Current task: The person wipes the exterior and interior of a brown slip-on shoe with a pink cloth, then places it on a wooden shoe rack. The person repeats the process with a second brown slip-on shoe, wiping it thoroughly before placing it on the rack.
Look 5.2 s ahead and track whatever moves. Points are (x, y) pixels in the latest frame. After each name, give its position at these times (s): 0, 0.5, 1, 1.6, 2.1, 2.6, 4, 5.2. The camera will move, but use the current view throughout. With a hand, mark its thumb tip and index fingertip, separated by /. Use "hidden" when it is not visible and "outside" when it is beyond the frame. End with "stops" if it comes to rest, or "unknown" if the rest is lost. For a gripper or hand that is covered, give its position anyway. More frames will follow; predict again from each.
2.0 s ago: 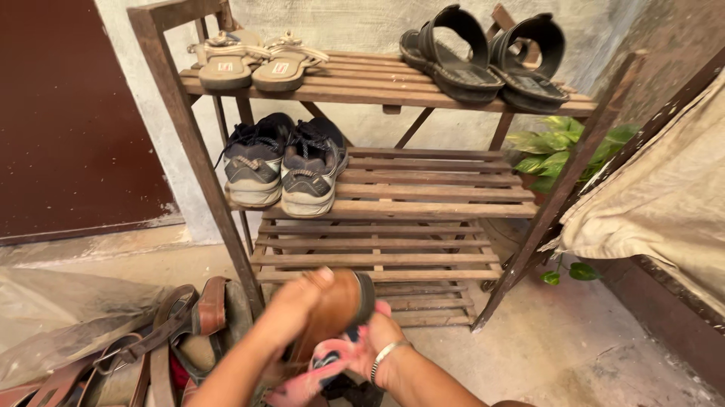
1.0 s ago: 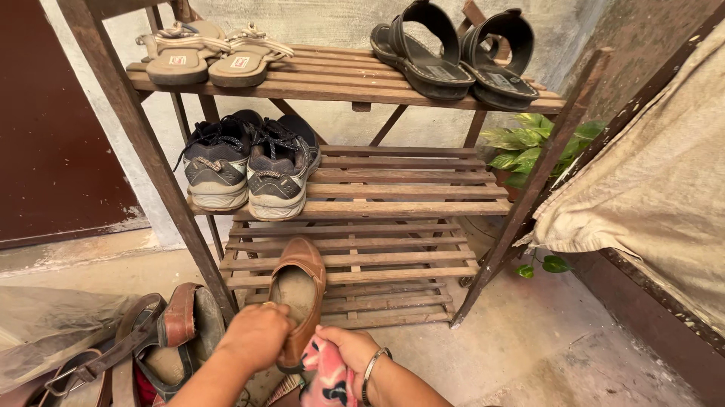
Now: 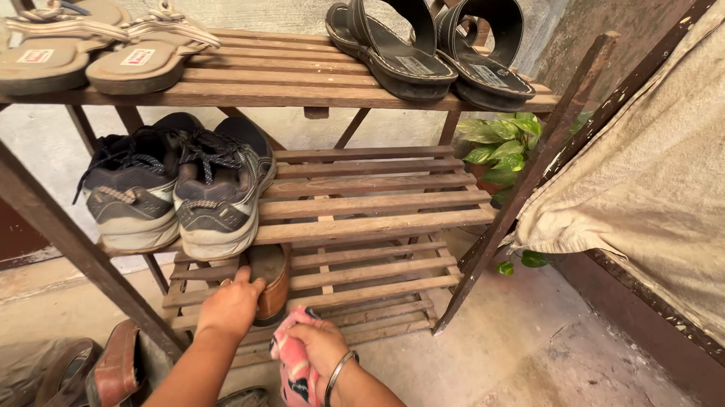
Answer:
pink patterned cloth: (296, 360) (303, 332) (290, 348) outside outside outside outside outside
brown leather belt: (59, 373) (59, 373) (59, 373) (59, 373) (59, 373) (59, 373) outside outside
left hand: (251, 304)/(258, 290) (235, 315)/(233, 278) outside/(66, 386) outside outside outside outside (268, 367)/(276, 374)
right hand: (290, 328)/(286, 327) (304, 308)/(299, 297) (289, 311)/(277, 309) (204, 372)/(194, 371) (181, 389)/(178, 390) outside/(165, 406) (230, 400)/(236, 378) outside/(335, 374)

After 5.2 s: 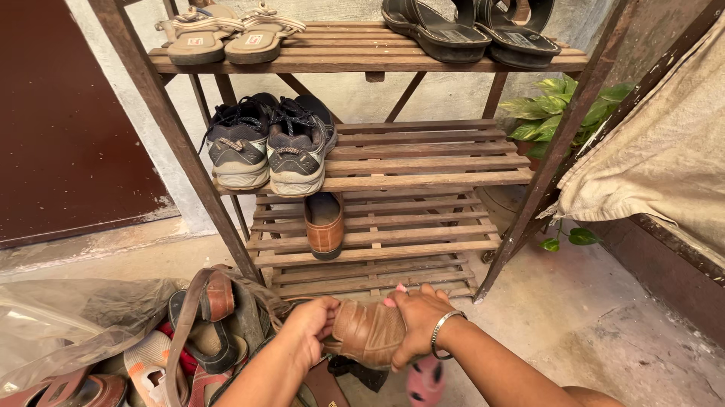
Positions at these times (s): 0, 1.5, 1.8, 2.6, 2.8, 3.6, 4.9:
brown leather slip-on shoe: (353, 331) (374, 305) (354, 317) (351, 304) (340, 304) (335, 311) (334, 314)
pink patterned cloth: (424, 376) (418, 276) (406, 326) (420, 258) (457, 316) (391, 209) (410, 199)
left hand: (337, 300)/(344, 306) (283, 321)/(270, 307) (297, 315)/(269, 309) (274, 300)/(259, 312) (266, 308)/(248, 324) (267, 314)/(253, 330) (268, 317)/(252, 332)
right hand: (402, 372)/(394, 301) (423, 346)/(417, 272) (426, 346)/(406, 275) (428, 317)/(422, 244) (447, 281)/(441, 255) (420, 242)/(435, 209) (429, 225)/(427, 194)

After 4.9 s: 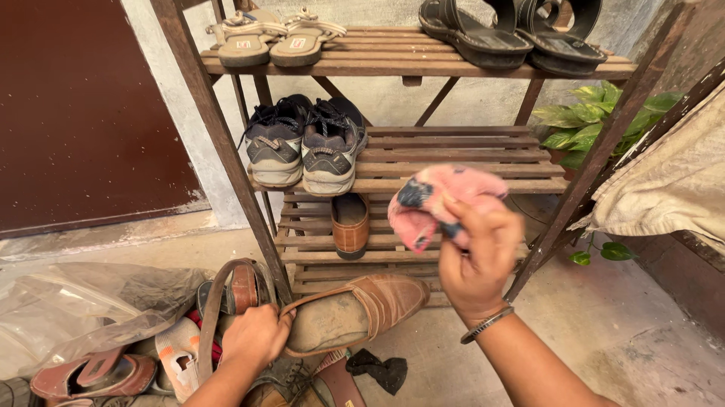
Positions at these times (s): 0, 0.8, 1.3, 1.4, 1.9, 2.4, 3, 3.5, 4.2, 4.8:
brown leather slip-on shoe: (353, 313) (344, 310) (338, 296) (335, 301) (338, 311) (342, 300) (342, 317) (338, 304) (350, 291) (339, 301)
pink patterned cloth: (437, 203) (400, 291) (384, 182) (373, 209) (373, 203) (402, 297) (406, 296) (378, 265) (402, 261) (434, 245)
left hand: (291, 312)/(275, 326) (287, 308)/(273, 323) (279, 303)/(265, 320) (281, 305)/(266, 323) (279, 310)/(264, 324) (278, 305)/(264, 321) (282, 310)/(268, 324) (281, 303)/(268, 321) (288, 296)/(275, 322) (279, 302)/(268, 320)
right hand: (454, 230)/(455, 199) (417, 303)/(404, 283) (403, 253)/(391, 226) (388, 274)/(370, 251) (399, 251)/(386, 225) (414, 297)/(403, 282) (426, 301)/(417, 288) (398, 308)/(372, 267) (387, 305)/(390, 277) (428, 248)/(447, 235)

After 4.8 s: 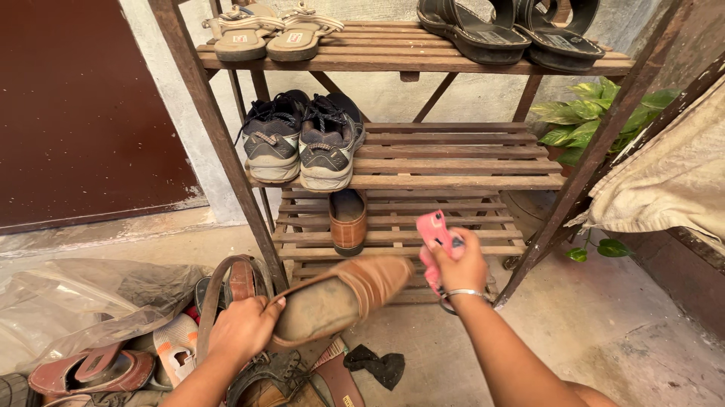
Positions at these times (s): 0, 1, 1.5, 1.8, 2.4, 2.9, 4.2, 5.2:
brown leather slip-on shoe: (340, 298) (335, 261) (339, 317) (358, 312) (359, 303) (356, 297) (355, 292) (338, 282)
pink patterned cloth: (436, 243) (422, 311) (339, 289) (370, 278) (367, 272) (365, 270) (443, 229) (395, 279)
left hand: (280, 299)/(269, 317) (277, 286)/(268, 311) (297, 302)/(285, 318) (315, 306)/(302, 322) (315, 301)/(304, 319) (315, 302)/(303, 320) (300, 295)/(288, 315) (306, 308)/(294, 332)
right hand: (429, 246)/(449, 233) (415, 273)/(422, 261) (364, 311)/(363, 283) (387, 290)/(387, 283) (390, 281)/(390, 267) (381, 287)/(368, 267) (458, 237)/(455, 213) (389, 267)/(402, 271)

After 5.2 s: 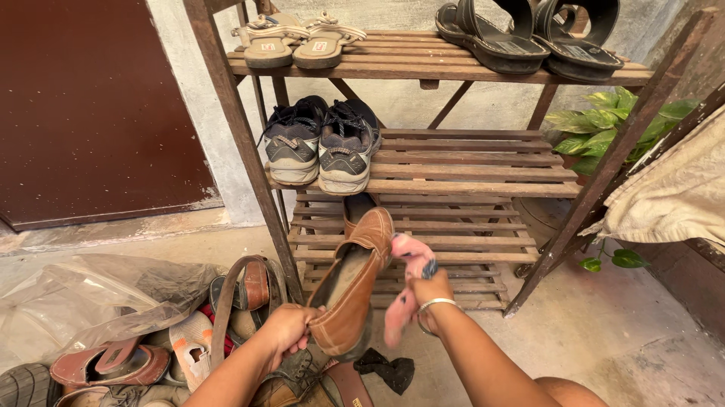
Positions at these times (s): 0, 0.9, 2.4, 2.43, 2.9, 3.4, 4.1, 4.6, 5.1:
brown leather slip-on shoe: (352, 283) (379, 286) (368, 293) (369, 296) (367, 312) (367, 310) (360, 322) (360, 325) (338, 279)
pink patterned cloth: (408, 283) hidden (450, 245) (438, 240) (403, 257) (406, 246) (396, 251) (390, 253) (357, 331)
left hand: (321, 307)/(308, 330) (350, 338)/(333, 354) (359, 271)/(359, 288) (361, 272)/(359, 291) (362, 279)/(361, 298) (347, 275)/(354, 285) (342, 274)/(349, 285) (336, 269)/(345, 278) (308, 262)/(317, 269)
right hand: (402, 271)/(415, 274) (396, 284)/(389, 279) (439, 260)/(432, 253) (419, 275)/(415, 267) (398, 292)/(397, 263) (406, 287)/(406, 249) (396, 293)/(389, 262) (388, 291)/(383, 256) (368, 370)/(344, 349)

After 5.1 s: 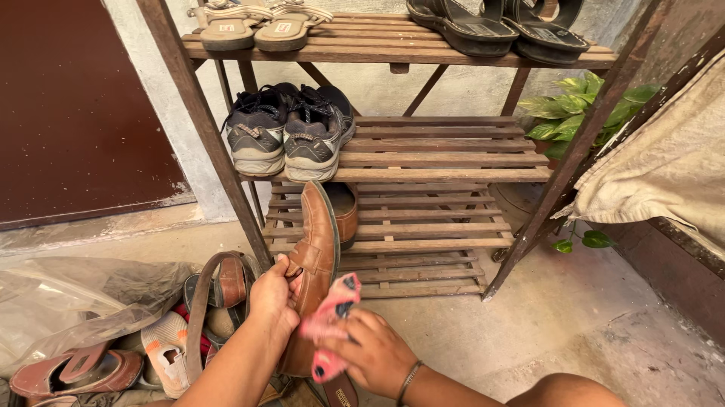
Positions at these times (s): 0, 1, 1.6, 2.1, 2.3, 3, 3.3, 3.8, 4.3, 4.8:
brown leather slip-on shoe: (314, 271) (349, 301) (339, 302) (321, 315) (321, 298) (324, 317) (316, 315) (312, 295) (323, 312) (305, 320)
pink patterned cloth: (332, 322) (402, 274) (396, 246) (345, 297) (331, 374) (367, 276) (356, 282) (358, 306) (347, 276) (353, 298)
left hand: (281, 255)/(291, 261) (334, 281)/(320, 298) (329, 274)/(336, 289) (321, 281)/(328, 286) (308, 270)/(312, 285) (325, 276)/(328, 292) (315, 280)/(325, 285) (298, 273)/(303, 287) (316, 278)/(316, 299) (298, 276)/(299, 294)
right hand: (344, 361)/(318, 341) (391, 293)/(376, 272) (376, 278)/(389, 240) (353, 340)/(337, 319) (347, 371)/(333, 362) (365, 331)/(343, 276) (360, 322)/(345, 297) (368, 301)/(368, 298) (382, 299)/(364, 273) (373, 315)/(367, 308)

